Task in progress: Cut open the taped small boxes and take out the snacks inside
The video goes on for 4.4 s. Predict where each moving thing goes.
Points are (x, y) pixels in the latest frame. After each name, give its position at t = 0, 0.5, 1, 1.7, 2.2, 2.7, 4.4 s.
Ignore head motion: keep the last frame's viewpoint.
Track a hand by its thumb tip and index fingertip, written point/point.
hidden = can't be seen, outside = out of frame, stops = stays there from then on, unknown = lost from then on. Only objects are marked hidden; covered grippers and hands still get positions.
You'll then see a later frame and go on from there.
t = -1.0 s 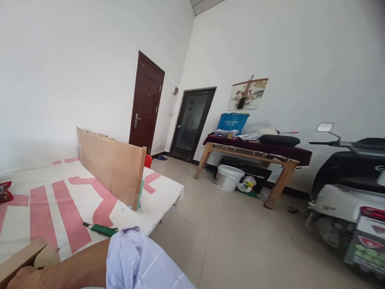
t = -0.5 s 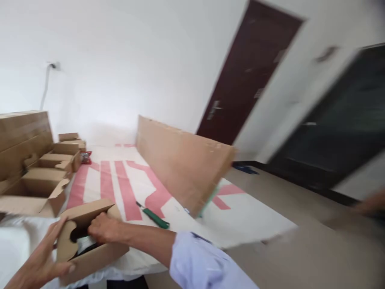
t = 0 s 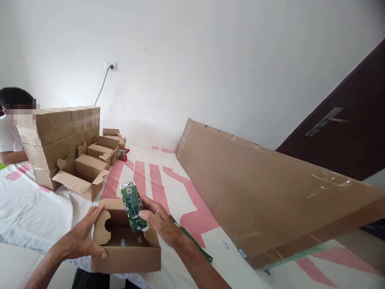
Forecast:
small open cardboard box: (126, 238) (127, 245) (127, 245) (127, 245) (127, 245) (128, 234) (82, 224)
green snack carton: (134, 208) (127, 208) (122, 188) (120, 192) (120, 193) (146, 177) (119, 196)
left hand: (105, 252)/(107, 202) (119, 200)/(121, 190) (122, 195)/(126, 191) (122, 201)/(125, 197) (122, 201)/(125, 196) (117, 266)/(112, 253) (84, 181)/(86, 186)
right hand: (138, 211)/(128, 205) (131, 200)/(130, 191) (120, 199)/(115, 187) (118, 202)/(113, 192) (118, 202)/(115, 193) (147, 183)/(144, 181) (121, 203)/(121, 199)

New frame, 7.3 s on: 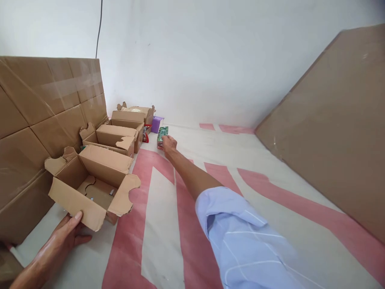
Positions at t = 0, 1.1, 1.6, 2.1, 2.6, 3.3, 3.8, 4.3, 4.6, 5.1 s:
green snack carton: (162, 136) hidden (151, 129) (152, 139) (154, 178) (79, 233) (79, 244) stops

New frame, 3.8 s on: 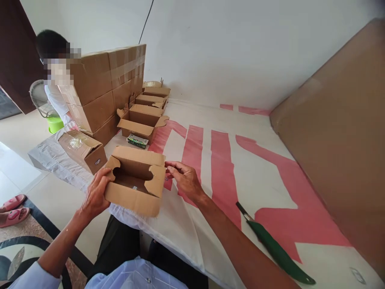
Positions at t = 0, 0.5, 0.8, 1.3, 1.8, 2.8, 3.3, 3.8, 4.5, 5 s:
small open cardboard box: (135, 181) (127, 177) (126, 176) (127, 180) (127, 179) (135, 193) (135, 194) (133, 185) (133, 179) (129, 182)
left hand: (110, 191)/(114, 182) (108, 184)/(102, 177) (107, 185)/(101, 176) (106, 186)/(103, 179) (106, 185)/(103, 179) (112, 197)/(115, 189) (112, 198)/(115, 190) (109, 190)/(110, 182) (109, 187)/(111, 180) (105, 188)/(106, 182)
right hand: (167, 166)/(163, 164) (168, 185)/(162, 180) (165, 192)/(164, 186) (157, 192)/(160, 187) (161, 193)/(160, 193) (145, 180)/(146, 189) (149, 178)/(140, 185) (185, 187)/(181, 190) (171, 206)/(169, 200) (173, 185)/(168, 177)

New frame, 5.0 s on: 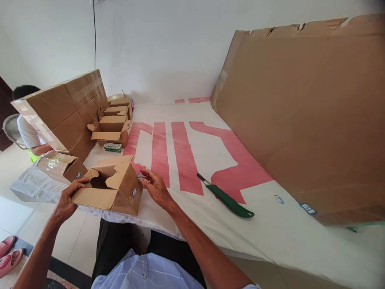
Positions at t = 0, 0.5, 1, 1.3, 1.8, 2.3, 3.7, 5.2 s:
small open cardboard box: (111, 187) (111, 187) (114, 194) (113, 197) (113, 197) (113, 183) (138, 179) (138, 180)
left hand: (86, 196)/(86, 191) (86, 196)/(87, 191) (90, 200)/(92, 194) (90, 204)/(94, 198) (89, 206)/(94, 198) (91, 197)/(98, 191) (116, 184)/(108, 175) (114, 187)/(112, 186)
right hand: (139, 177)/(138, 172) (141, 177)/(141, 181) (124, 167)/(125, 171) (109, 180)/(109, 179) (107, 177)/(104, 185) (124, 181)/(123, 174) (167, 162)/(167, 163) (168, 166)/(170, 167)

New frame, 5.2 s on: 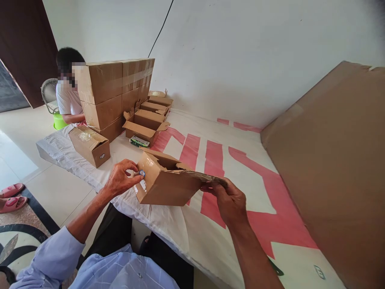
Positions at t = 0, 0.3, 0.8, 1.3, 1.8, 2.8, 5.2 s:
small open cardboard box: (168, 180) (171, 181) (174, 182) (171, 182) (167, 184) (166, 187) (137, 136)
left hand: (140, 177)/(139, 175) (148, 185)/(146, 172) (158, 197)/(155, 181) (150, 189)/(149, 185) (141, 177)/(138, 181) (157, 186)/(157, 190) (146, 152)/(126, 141)
right hand: (210, 179)/(206, 180) (214, 184)/(210, 185) (213, 198)/(217, 197) (211, 199)/(216, 197) (209, 198)/(213, 197) (194, 199)/(196, 196) (185, 187)/(187, 182)

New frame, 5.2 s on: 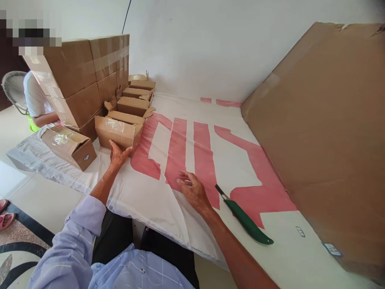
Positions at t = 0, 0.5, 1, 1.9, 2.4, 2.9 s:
small taped cardboard box: (69, 147) (69, 147) (70, 152) (139, 177) (135, 173) (144, 174)
green utility knife: (245, 218) (245, 218) (245, 218) (245, 218) (239, 200) hidden
left hand: (133, 148)/(109, 139) (130, 161)/(118, 148) (54, 144)/(44, 140) (107, 177)/(109, 170) (113, 170)/(109, 164) (119, 177)/(121, 164)
right hand: (177, 178)/(177, 172) (175, 188)/(175, 183) (173, 186)/(174, 182) (166, 191)/(167, 172) (226, 198)/(223, 192) unknown

